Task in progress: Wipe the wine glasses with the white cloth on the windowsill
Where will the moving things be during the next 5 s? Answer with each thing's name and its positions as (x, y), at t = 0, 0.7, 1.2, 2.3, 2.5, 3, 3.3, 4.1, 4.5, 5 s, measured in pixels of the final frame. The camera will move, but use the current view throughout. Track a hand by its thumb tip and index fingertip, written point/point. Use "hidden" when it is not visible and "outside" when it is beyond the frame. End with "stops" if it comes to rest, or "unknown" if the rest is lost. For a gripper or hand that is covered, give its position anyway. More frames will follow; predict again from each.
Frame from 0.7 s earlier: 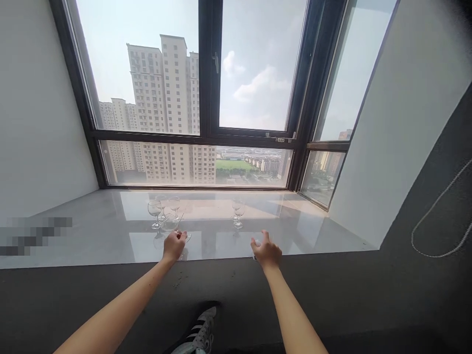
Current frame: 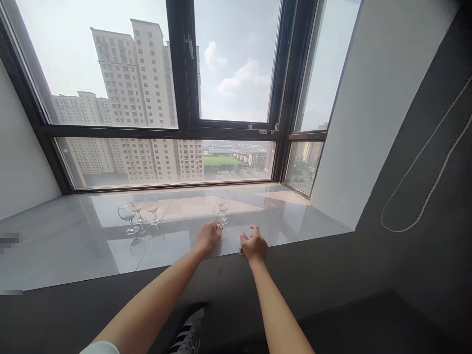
white cloth: (243, 249) (243, 248) (243, 249) (244, 248) (245, 247) (245, 246) (244, 245) (163, 222) (162, 222) (159, 224)
clear wine glass: (218, 222) (225, 212) (225, 217) stops
clear wine glass: (128, 216) (128, 216) (128, 216) (134, 222) (140, 226) (173, 234) stops
left hand: (222, 228)/(219, 231) (231, 223)/(226, 225) (210, 231)/(205, 229) (141, 231)/(136, 236) (147, 237)/(141, 243) (177, 245)/(174, 250) (175, 246)/(174, 250) stops
right hand: (245, 232)/(251, 228) (246, 232)/(251, 228) (246, 233)/(251, 229) (247, 234)/(252, 231) (247, 234)/(252, 231) (246, 234)/(251, 232) (247, 234)/(251, 232) (166, 209)/(170, 200) (163, 212)/(167, 200) (162, 215)/(164, 200)

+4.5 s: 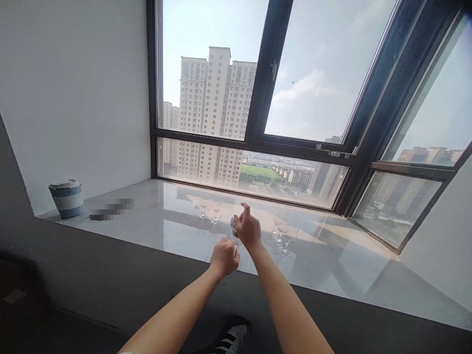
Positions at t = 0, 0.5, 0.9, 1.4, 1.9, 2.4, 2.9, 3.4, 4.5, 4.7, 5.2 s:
white cloth: (235, 224) (234, 226) (233, 229) (234, 229) (235, 229) (235, 229) (252, 225) (226, 245) (310, 269) stops
clear wine glass: (235, 237) (234, 237) (234, 237) (234, 238) (234, 238) (233, 235) (226, 231) (213, 231) (226, 229) (230, 231) (240, 232)
left hand: (236, 250)/(235, 251) (236, 250)/(235, 252) (235, 250)/(234, 253) (235, 250)/(233, 251) (235, 250)/(234, 252) (234, 249)/(236, 251) (233, 243)/(233, 247) (227, 234)/(223, 243) (235, 243)/(229, 251) (236, 244)/(231, 251) (242, 244)/(237, 248)
right hand: (238, 216)/(241, 205) (238, 218)/(239, 205) (230, 222)/(236, 205) (230, 222)/(232, 210) (227, 220)/(231, 211) (236, 218)/(234, 216) (260, 216)/(258, 212) (233, 231)/(239, 224) (318, 266)/(327, 261) stops

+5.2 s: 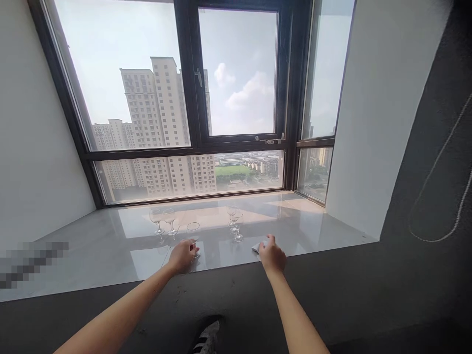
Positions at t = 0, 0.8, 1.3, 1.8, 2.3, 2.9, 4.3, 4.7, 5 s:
clear wine glass: (193, 236) (219, 219) stops
clear wine glass: (170, 222) (170, 222) (170, 222) (170, 222) (170, 222) (171, 223) (179, 239) stops
left hand: (198, 247)/(194, 253) (223, 228)/(221, 230) (224, 226)/(220, 224) (180, 234)/(177, 236) (173, 231)/(167, 229) (176, 233)/(175, 234) (182, 254)/(182, 253) stops

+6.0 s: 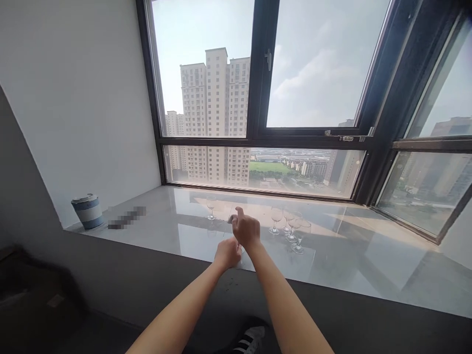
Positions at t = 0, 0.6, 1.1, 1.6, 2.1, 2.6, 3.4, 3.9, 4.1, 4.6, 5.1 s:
white cloth: (233, 219) (232, 221) (231, 221) (232, 223) (236, 222) (235, 224) (260, 225) (244, 241) (240, 246) (240, 247) (265, 249)
clear wine glass: (236, 230) (236, 229) (234, 229) (235, 232) (235, 232) (233, 229) (235, 231) (224, 225) stops
left hand: (239, 246)/(238, 248) (239, 246)/(238, 247) (238, 247)/(238, 246) (239, 248)/(240, 247) (238, 248)/(239, 245) (237, 247)/(239, 247) (238, 243)/(238, 243) (236, 238)/(234, 243) stops
right hand: (237, 218)/(238, 210) (237, 222)/(234, 208) (240, 219)/(235, 204) (230, 224)/(234, 207) (230, 226)/(233, 210) (233, 223)/(233, 212) (260, 220)/(265, 219) (246, 235)/(251, 231) (247, 235)/(252, 231) (246, 236)/(253, 231) (266, 248)/(274, 240)

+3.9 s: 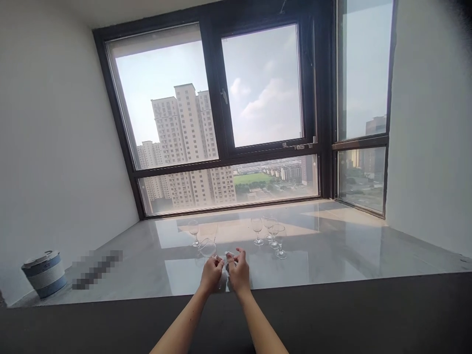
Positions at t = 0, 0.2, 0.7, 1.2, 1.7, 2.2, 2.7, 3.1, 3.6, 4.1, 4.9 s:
white cloth: (229, 261) (226, 267) (226, 268) (249, 264) (313, 258) (315, 258) stops
clear wine glass: (209, 250) (209, 249) (208, 250) (208, 250) (213, 250) (234, 248) (260, 234) stops
clear wine glass: (194, 234) (194, 234) (194, 234) (194, 234) (194, 234) (194, 234) (194, 234) (194, 234) (194, 234) (195, 231) (211, 244)
left hand: (223, 260)/(222, 266) (223, 259)/(221, 267) (222, 258)/(219, 266) (223, 259)/(221, 267) (225, 260)/(221, 267) (239, 261)/(237, 266) (262, 246)/(259, 249) (265, 244)/(259, 243) (212, 240)/(207, 246) (201, 238)/(193, 241) (217, 255)/(213, 261)
right hand: (230, 254)/(235, 249) (231, 254)/(235, 249) (230, 255)/(236, 248) (250, 263)/(256, 252) (314, 255)/(318, 249) (315, 256)/(319, 250) (317, 256)/(319, 251) stops

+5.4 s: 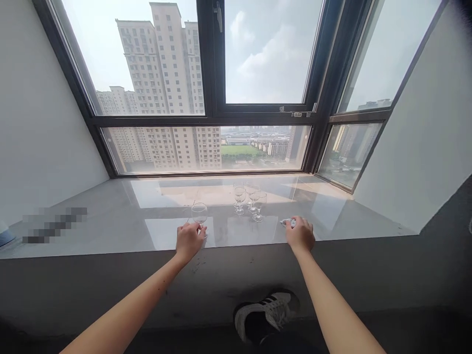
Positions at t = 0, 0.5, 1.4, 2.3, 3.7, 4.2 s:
white cloth: (288, 222) (289, 223) (288, 224) (286, 224) (179, 206) (185, 211)
clear wine glass: (199, 214) (199, 216) (200, 218) (199, 217) (188, 218) (190, 220)
left hand: (205, 227)/(201, 234) (204, 228)/(203, 233) (203, 229)/(202, 234) (202, 228)/(202, 233) (201, 228)/(203, 219) (201, 228)/(202, 219)
right hand: (289, 221)/(292, 220) (288, 221)/(292, 220) (288, 221)/(291, 221) (284, 221)/(287, 221) (179, 217)/(175, 195) (182, 215)/(181, 194)

